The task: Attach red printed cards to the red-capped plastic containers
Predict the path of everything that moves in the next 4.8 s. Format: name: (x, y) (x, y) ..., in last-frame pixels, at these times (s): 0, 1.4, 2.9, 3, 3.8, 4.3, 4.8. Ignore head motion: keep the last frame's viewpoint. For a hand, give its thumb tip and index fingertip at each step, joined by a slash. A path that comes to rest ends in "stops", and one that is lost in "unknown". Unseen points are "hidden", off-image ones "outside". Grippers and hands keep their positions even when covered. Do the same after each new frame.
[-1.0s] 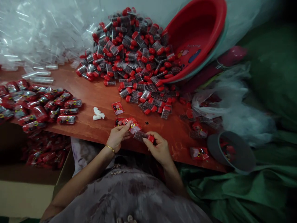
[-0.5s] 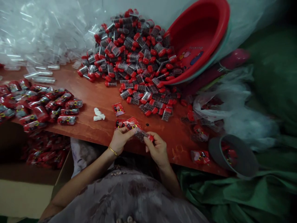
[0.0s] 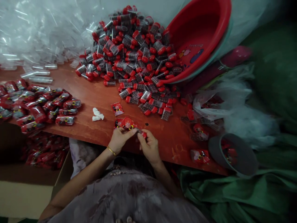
red-capped plastic container: (140, 133) (34, 120) hidden hidden hidden hidden hidden
red printed card sleeve: (137, 131) (34, 120) hidden hidden hidden hidden hidden
red printed card sleeve: hidden (131, 127) (133, 128) (133, 128) (131, 118) (132, 122) (134, 120)
left hand: (138, 130)/(136, 128) (48, 119)/(36, 120) (119, 111)/(118, 105) (120, 111)/(118, 106) (129, 116)/(131, 113) (137, 122)/(134, 122) (134, 117)/(128, 121)
right hand: (138, 135)/(138, 132) (133, 131)/(132, 129) (138, 130)/(135, 129) (138, 130)/(135, 129) (134, 121)/(129, 122) (136, 121)/(134, 129) (155, 116)/(154, 109)

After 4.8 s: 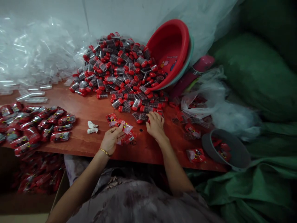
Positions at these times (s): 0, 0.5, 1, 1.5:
red printed card sleeve: (126, 128) (130, 135) stops
red-capped plastic container: (145, 116) (154, 131) (148, 144) (139, 141)
left hand: (125, 125)/(120, 130) (128, 131)/(125, 134) (127, 132)/(127, 135) (128, 134)/(128, 133)
right hand: (148, 122)/(145, 115) (153, 131)/(159, 134) (147, 145)/(145, 143) (138, 143)/(137, 144)

